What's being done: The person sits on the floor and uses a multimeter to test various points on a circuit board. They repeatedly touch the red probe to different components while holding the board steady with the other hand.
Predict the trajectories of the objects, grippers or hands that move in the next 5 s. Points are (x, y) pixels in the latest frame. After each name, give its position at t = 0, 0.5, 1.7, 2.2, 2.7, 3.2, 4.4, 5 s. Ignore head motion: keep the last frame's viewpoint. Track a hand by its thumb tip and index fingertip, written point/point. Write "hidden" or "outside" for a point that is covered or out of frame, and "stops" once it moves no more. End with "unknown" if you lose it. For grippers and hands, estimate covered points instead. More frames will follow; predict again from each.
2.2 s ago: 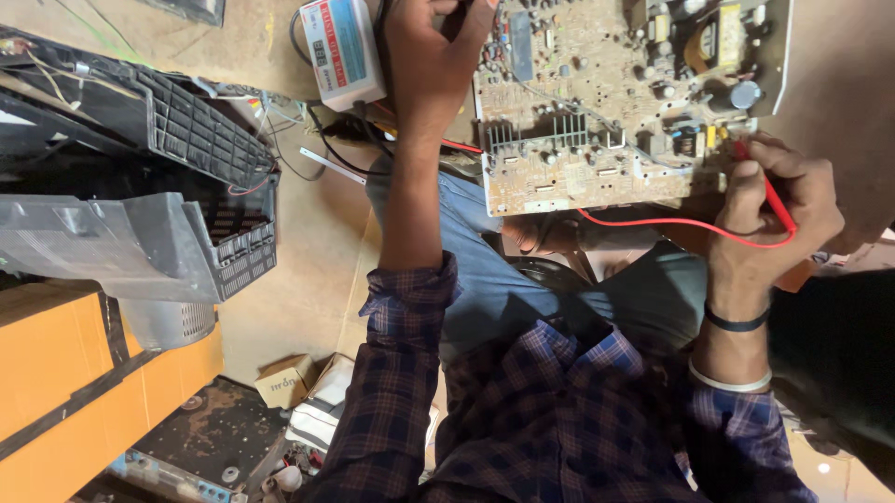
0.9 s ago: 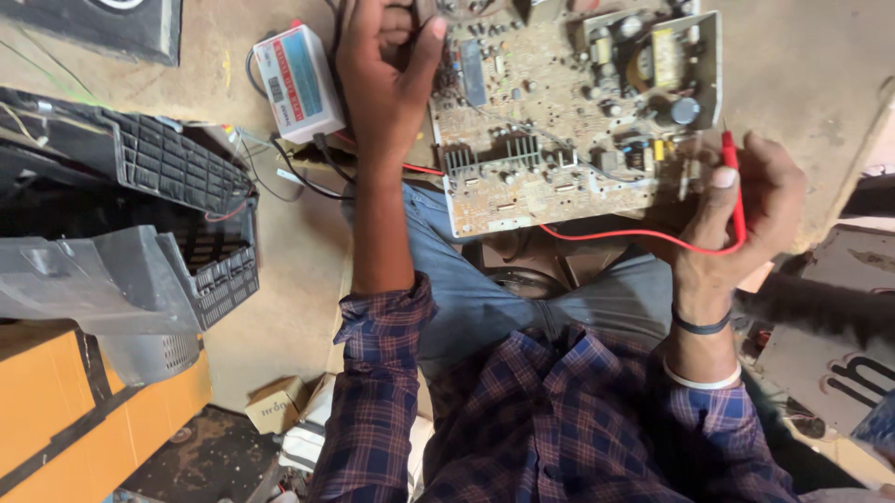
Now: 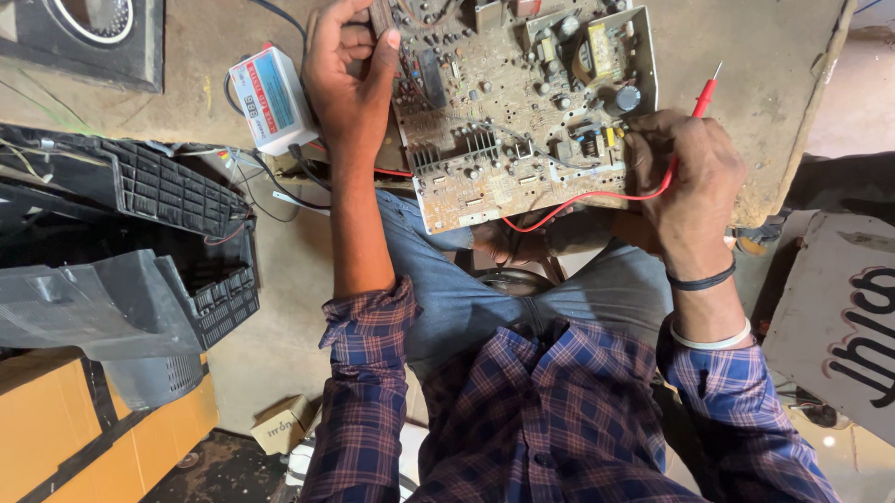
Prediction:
red test probe with lead: (694, 120) (708, 120) (714, 121) (720, 107) (722, 109) (726, 98) (711, 115) (709, 112)
right hand: (634, 141)/(651, 137) (640, 134)/(668, 147) (640, 133)/(676, 151) (647, 128)/(680, 134) (652, 122)/(683, 131) (647, 125)/(684, 123) (638, 136)/(675, 140) (636, 135)/(675, 138)

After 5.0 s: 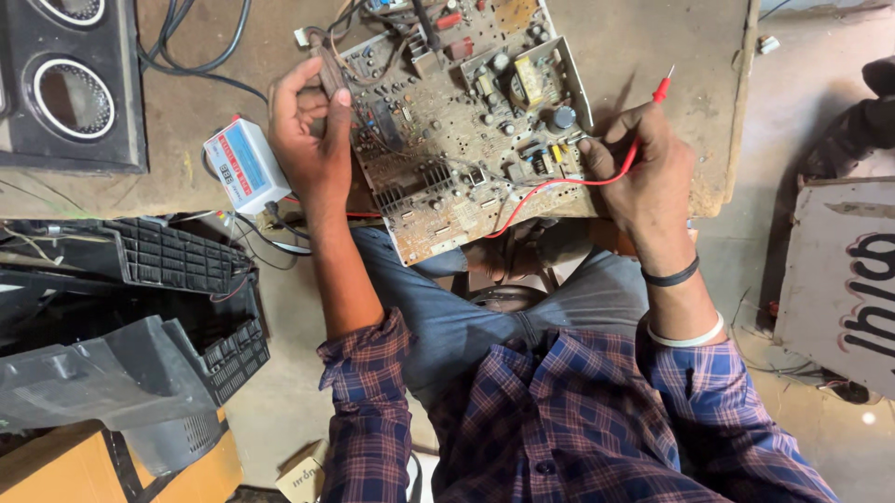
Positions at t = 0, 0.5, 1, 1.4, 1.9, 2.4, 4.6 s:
dusty circuit board: (454, 120) (453, 120) (453, 116) (451, 115) (451, 114) (453, 114) (420, 98)
red test probe with lead: (647, 115) (640, 116) (637, 118) (636, 116) (629, 171) (601, 168) (592, 174)
left hand: (343, 94)/(314, 65) (344, 95)/(314, 67) (341, 93)/(312, 65) (342, 91)/(314, 63) (342, 90)/(315, 62) (343, 91)/(314, 63) (326, 17)/outside
right hand: (586, 145)/(622, 142) (584, 143)/(606, 136) (585, 139)/(601, 130) (593, 124)/(607, 130) (611, 148)/(602, 117) (580, 163)/(587, 157) (579, 164)/(579, 152)

